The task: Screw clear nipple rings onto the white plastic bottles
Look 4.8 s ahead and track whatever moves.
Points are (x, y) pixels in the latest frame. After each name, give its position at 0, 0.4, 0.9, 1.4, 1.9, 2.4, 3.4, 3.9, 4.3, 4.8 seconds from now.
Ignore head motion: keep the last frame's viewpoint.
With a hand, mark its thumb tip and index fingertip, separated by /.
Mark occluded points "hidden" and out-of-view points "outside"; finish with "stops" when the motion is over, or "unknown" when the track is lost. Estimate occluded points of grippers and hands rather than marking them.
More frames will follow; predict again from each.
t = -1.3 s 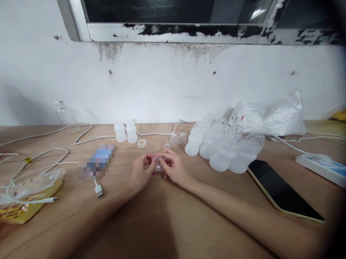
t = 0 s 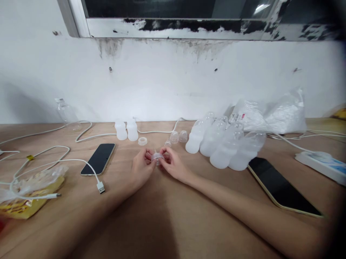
white plastic bottle: (132, 131) (132, 131) (132, 131) (132, 131) (134, 127) (152, 156) (154, 164) (152, 160) (157, 164) (142, 144)
clear ring with nipple: (157, 158) (157, 158) (157, 157) (162, 159) (167, 159) (170, 151) (170, 159) (167, 156) (169, 163) (153, 139)
left hand: (157, 160)/(153, 156) (159, 161)/(153, 158) (159, 158)/(154, 157) (163, 163)/(159, 153) (138, 127)/(132, 115) (157, 164)/(156, 154) (154, 171)/(157, 153) (151, 167)/(155, 148) (150, 171)/(159, 154) (138, 149)/(140, 134)
right hand: (158, 158)/(160, 157) (157, 161)/(160, 156) (158, 156)/(160, 155) (165, 152)/(166, 153) (171, 158)/(166, 151) (172, 152)/(169, 144) (175, 161)/(165, 145) (171, 155)/(163, 154) (167, 161)/(165, 161) (174, 145)/(169, 129)

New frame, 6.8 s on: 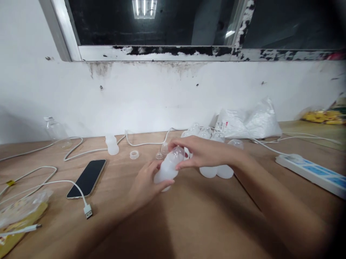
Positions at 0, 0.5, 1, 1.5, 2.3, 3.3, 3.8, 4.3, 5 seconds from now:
white plastic bottle: (166, 173) (192, 162) stops
clear ring with nipple: (174, 158) (194, 145) (196, 145) stops
clear screw ring: (134, 155) (134, 155) (136, 156) (148, 172) (147, 163) (149, 165) (147, 164) stops
clear silicone nipple: (159, 155) (159, 155) (159, 155) (158, 155) (147, 161) (149, 164) (147, 163) stops
clear dome cap: (178, 153) (196, 138) (198, 139) stops
left hand: (172, 182)/(167, 166) (195, 171)/(186, 163) (139, 158)/(140, 152) (148, 173)/(152, 172) (143, 161)/(145, 155) (149, 163)/(148, 163) (151, 166)/(145, 163) (148, 164)/(145, 162) (147, 158)/(147, 160)
right hand: (177, 168)/(168, 153) (197, 148)/(194, 140) (176, 145)/(173, 134) (158, 158)/(159, 155) (152, 164)/(144, 161) (149, 161)/(150, 162) (149, 165)/(150, 162) (148, 165)/(148, 160) (147, 158)/(149, 159)

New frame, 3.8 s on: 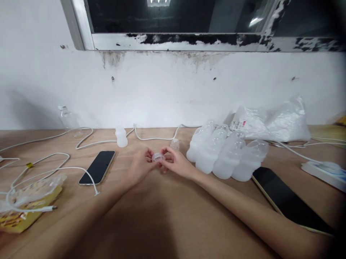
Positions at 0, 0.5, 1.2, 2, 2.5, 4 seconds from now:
white plastic bottle: (122, 137) (122, 137) (122, 137) (122, 137) (121, 137) (158, 150)
clear screw ring: (157, 158) (157, 156) (158, 156) (156, 159) (160, 151) (171, 149)
clear silicone nipple: (157, 157) (157, 155) (158, 155) (157, 159) (164, 151) (176, 150)
left hand: (161, 161)/(155, 158) (158, 158)/(155, 156) (158, 152)/(157, 154) (154, 157)/(154, 155) (129, 135)/(119, 126) (156, 155)/(160, 142)
right hand: (159, 159)/(160, 156) (158, 159)/(159, 155) (158, 152)/(159, 153) (157, 152)/(159, 155) (161, 152)/(159, 145) (170, 138)/(166, 159)

